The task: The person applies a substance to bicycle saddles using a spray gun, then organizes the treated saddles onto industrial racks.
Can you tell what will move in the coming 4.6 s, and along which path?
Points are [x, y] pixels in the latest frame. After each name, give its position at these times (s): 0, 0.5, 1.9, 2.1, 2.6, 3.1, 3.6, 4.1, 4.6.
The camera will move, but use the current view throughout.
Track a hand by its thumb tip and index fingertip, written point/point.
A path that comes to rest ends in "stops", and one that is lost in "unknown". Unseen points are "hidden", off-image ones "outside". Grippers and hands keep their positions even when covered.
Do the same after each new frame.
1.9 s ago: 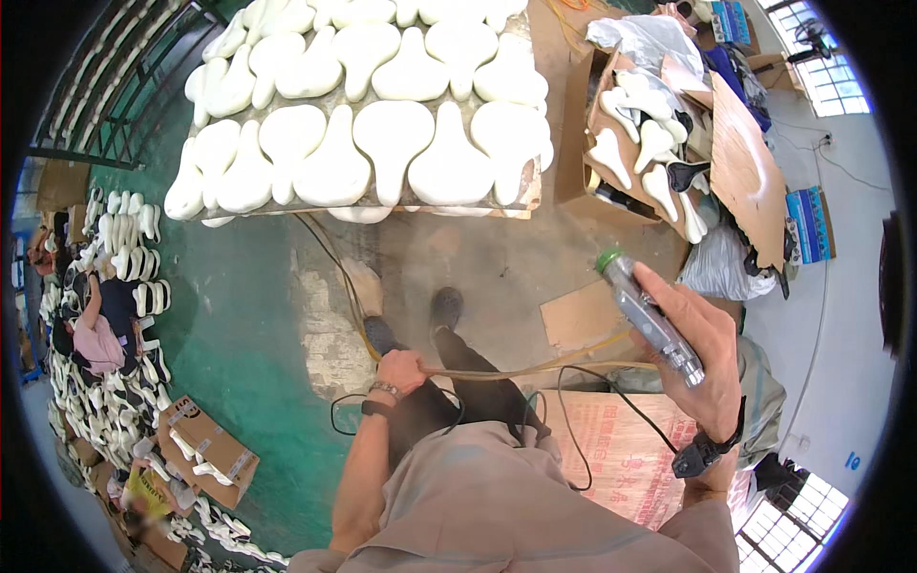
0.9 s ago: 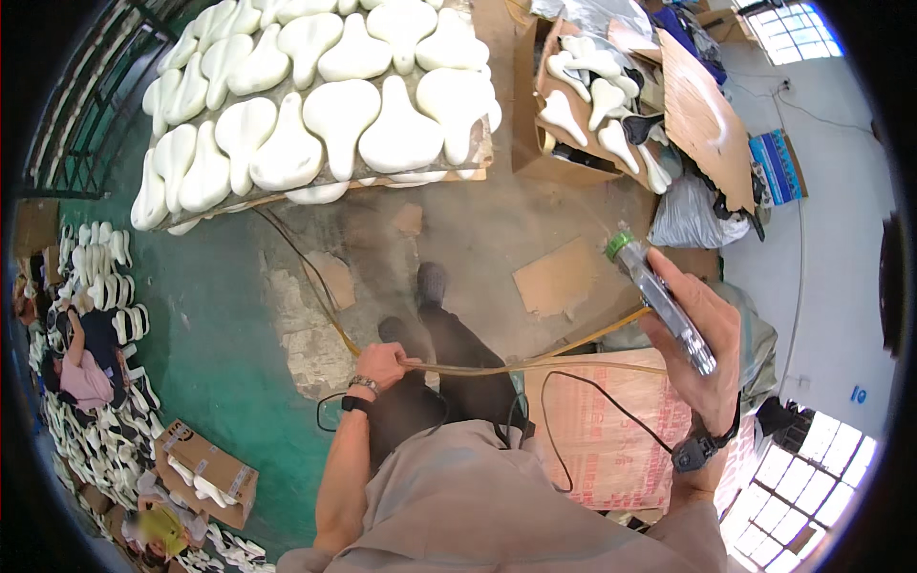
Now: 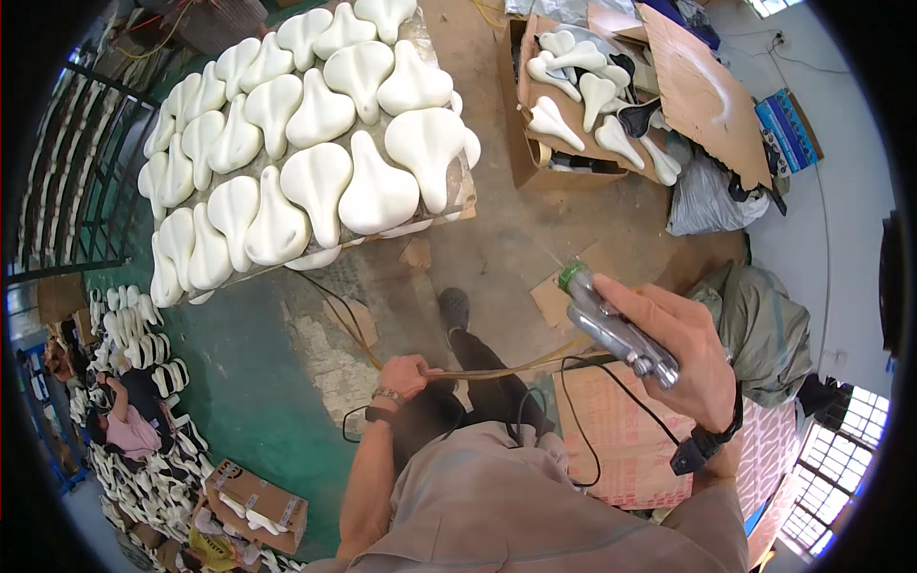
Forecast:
metal spray gun with green nozzle: [616, 327] [611, 297] hidden hidden hidden hidden hidden hidden hidden
yellowish spray gun hose: [480, 374] [434, 396] hidden hidden hidden hidden hidden hidden hidden
board loaded with white saddles: [294, 146] [294, 146] [298, 138] [296, 147] [216, 166] [141, 197] [111, 175] [85, 199] [81, 196]
left hand: [438, 372]/[420, 372] [377, 363]/[365, 362] [349, 285]/[354, 277] [314, 292]/[327, 285] [262, 277]/[267, 277] [171, 281]/[179, 277] [105, 270]/[108, 266] [96, 270]/[98, 275] [97, 258]/[100, 263]
right hand: [626, 350]/[611, 273] [607, 320]/[614, 293] [454, 187]/[458, 198] [496, 186]/[498, 197] [520, 163]/[520, 169] [372, 130]/[396, 100] [164, 130]/[195, 135] [166, 161]/[185, 183] [151, 225]/[164, 238]

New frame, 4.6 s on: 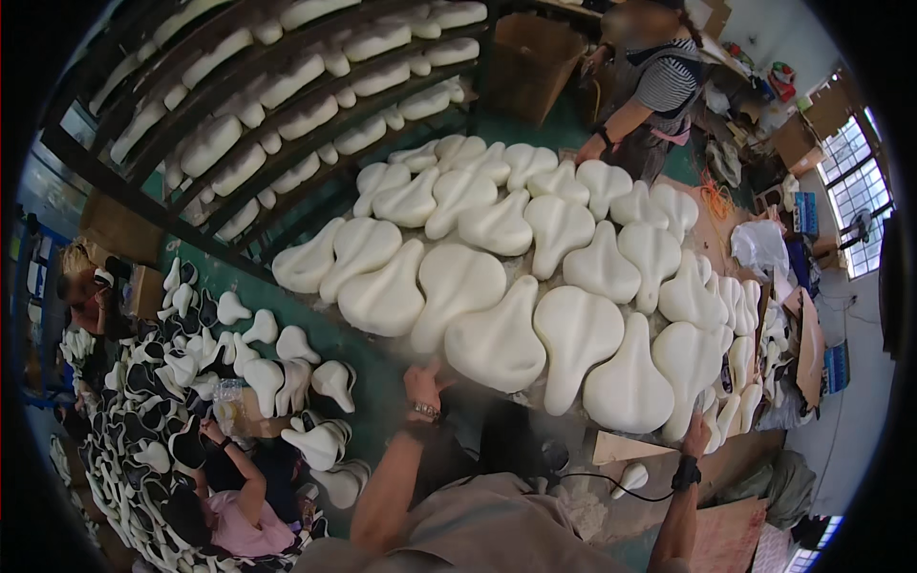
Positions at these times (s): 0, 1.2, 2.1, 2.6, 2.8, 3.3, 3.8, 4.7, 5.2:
board loaded with white saddles: [523, 258] [503, 258] [445, 261] [441, 268] [442, 258] [417, 240] [420, 240] [390, 229] [402, 229]
left hand: [436, 355]/[433, 363] [392, 361]/[395, 368] [351, 338]/[356, 337] [360, 338]/[361, 336] [366, 318]/[368, 317] [343, 300]/[344, 300] [356, 304]/[357, 305] [270, 276]/[264, 270] [317, 313]/[321, 309]
right hand: [699, 411]/[687, 420] [638, 426]/[634, 438] [574, 424]/[562, 433] [575, 398]/[564, 407] [565, 376]/[558, 383] [537, 367]/[530, 375] [554, 363]/[546, 370] [441, 336]/[437, 342] [439, 342]/[435, 351]

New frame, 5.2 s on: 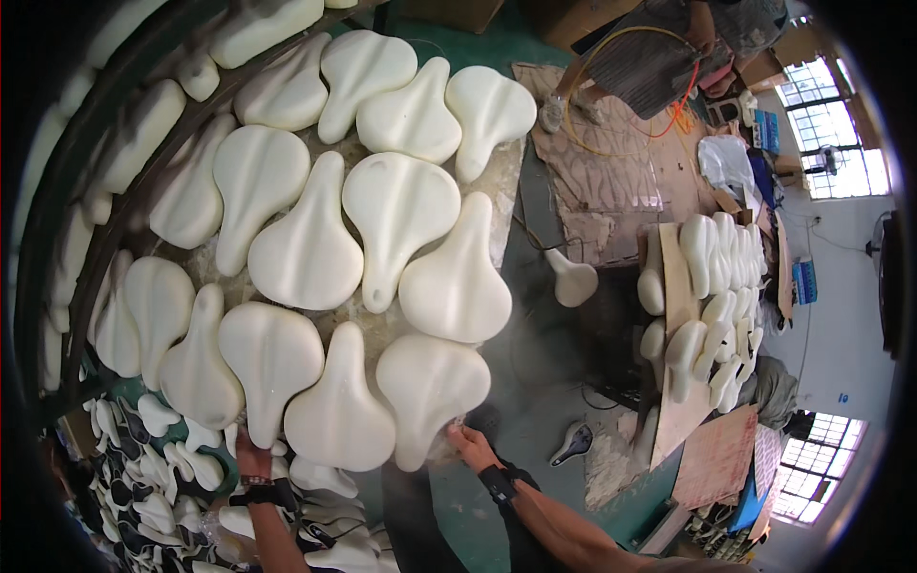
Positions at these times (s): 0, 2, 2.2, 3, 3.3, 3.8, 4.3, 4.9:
board loaded with white saddles: [315, 244] [294, 270] [311, 246] [293, 246] [292, 234] [267, 212] [272, 242] [279, 285]
left hand: [247, 430]/[248, 416] [252, 398]/[249, 383] [268, 388]/[264, 381] [246, 387]/[244, 373] [252, 376]/[250, 357] [310, 317]/[309, 312] [299, 322]/[301, 322] [256, 369]/[246, 358]
right hand: [451, 429]/[444, 434] [426, 403]/[416, 389] [431, 396]/[422, 382] [411, 411]/[410, 423] [436, 350]/[426, 347] [480, 278]/[469, 272] [480, 287]/[467, 278] [436, 379]/[425, 363]

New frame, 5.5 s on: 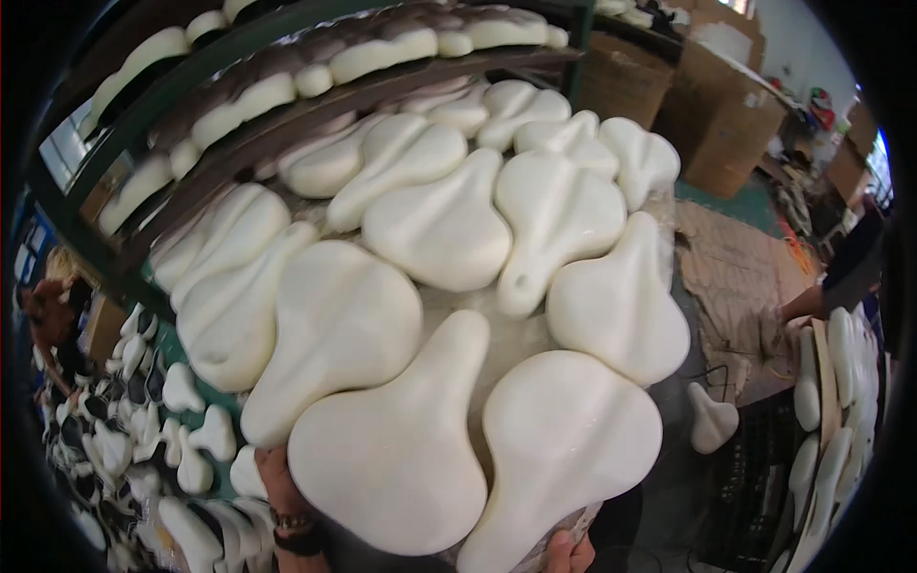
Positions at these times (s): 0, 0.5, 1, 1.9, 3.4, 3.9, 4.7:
board loaded with white saddles: [423, 272] [433, 189] [420, 204] [392, 181] hidden hidden hidden
white foam saddle: [379, 428] [379, 428] [379, 428] [379, 428] [379, 428] [374, 436] [389, 316]
white foam saddle: [486, 503] [486, 503] [486, 503] [486, 503] [486, 503] [474, 496] [526, 332]
left hand: [283, 436]/[283, 412] [299, 315]/[304, 303] [287, 330]/[296, 321] [342, 279]/[345, 277] [353, 372]/[348, 377] [399, 472]/[371, 473] [382, 408]/[336, 378]
right hand: [563, 533]/[551, 525] [555, 344]/[538, 352] [540, 383]/[525, 389] [575, 258]/[566, 279] [531, 323]/[536, 318] [497, 472]/[504, 461] [556, 345]/[589, 333]

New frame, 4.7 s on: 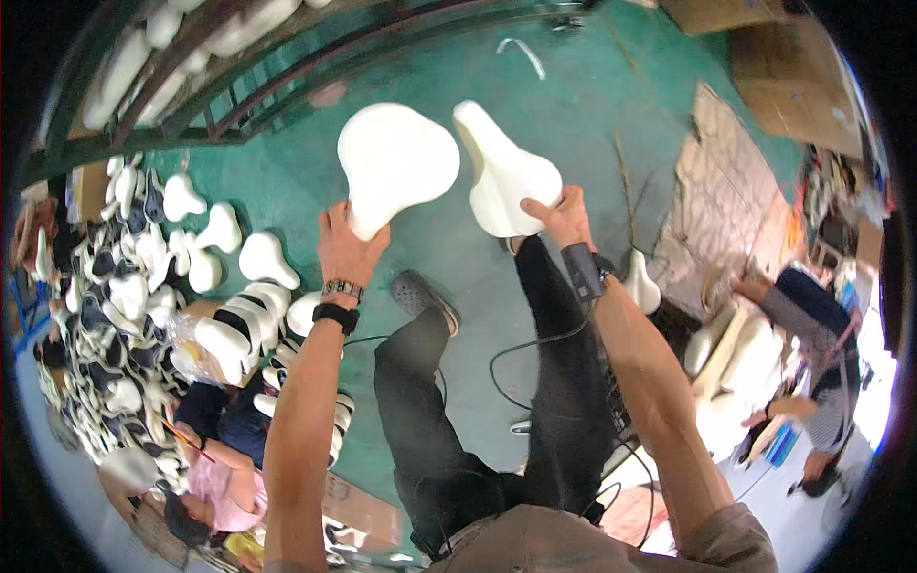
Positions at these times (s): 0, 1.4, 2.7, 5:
white foam saddle: [394, 162] [643, 497] [629, 472] [621, 479]
white foam saddle: [506, 179] [554, 533] [691, 435] [691, 435]
white foam saddle: hidden [612, 461] [612, 461] [594, 481]
white saddle with black underside: [546, 424] [546, 424] hidden [535, 455]
left hand: [382, 232]/[347, 208] [618, 513]/[619, 493] [607, 502]/[596, 492] [535, 472]/[520, 458]
right hand: [523, 206]/[556, 198] [549, 545]/[541, 543] [671, 456]/[662, 446] [578, 491]/[576, 488]

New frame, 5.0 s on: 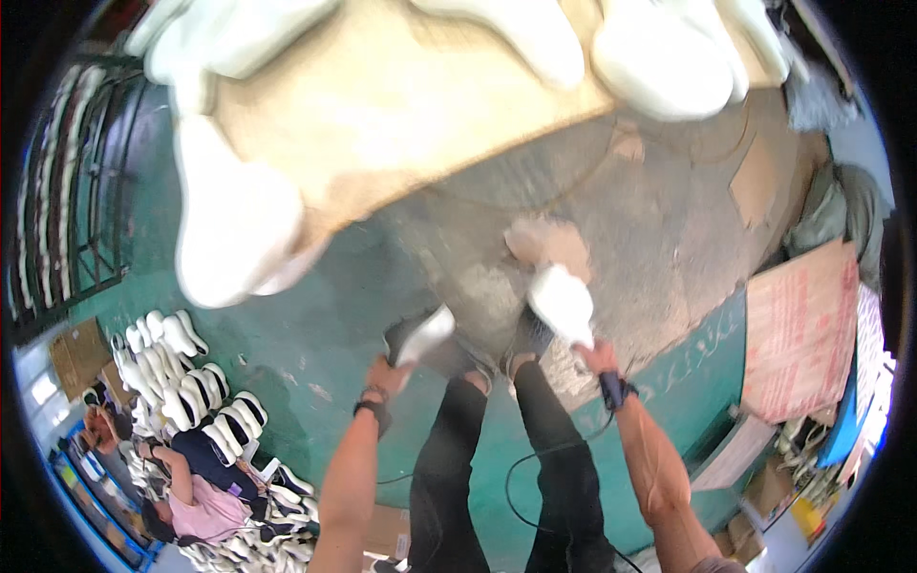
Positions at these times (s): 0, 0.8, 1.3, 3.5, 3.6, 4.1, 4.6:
white foam saddle: [562, 304] [290, 26] [280, 80] stops
white saddle with black underside: [421, 337] [301, 439] [345, 379] [446, 54] stops
left hand: [421, 363]/[391, 355] [319, 488]/[312, 476] [355, 499]/[325, 461] [467, 435]/[462, 421] [432, 487]/[428, 484] [455, 522]/[452, 521] [501, 493]/[486, 478]
right hand: [580, 350]/[587, 346] [376, 183]/[422, 91] [507, 49]/[568, 3] [727, 375]/[727, 374] [687, 370]/[687, 371] [706, 88]/[723, 68] [705, 88]/[722, 77]

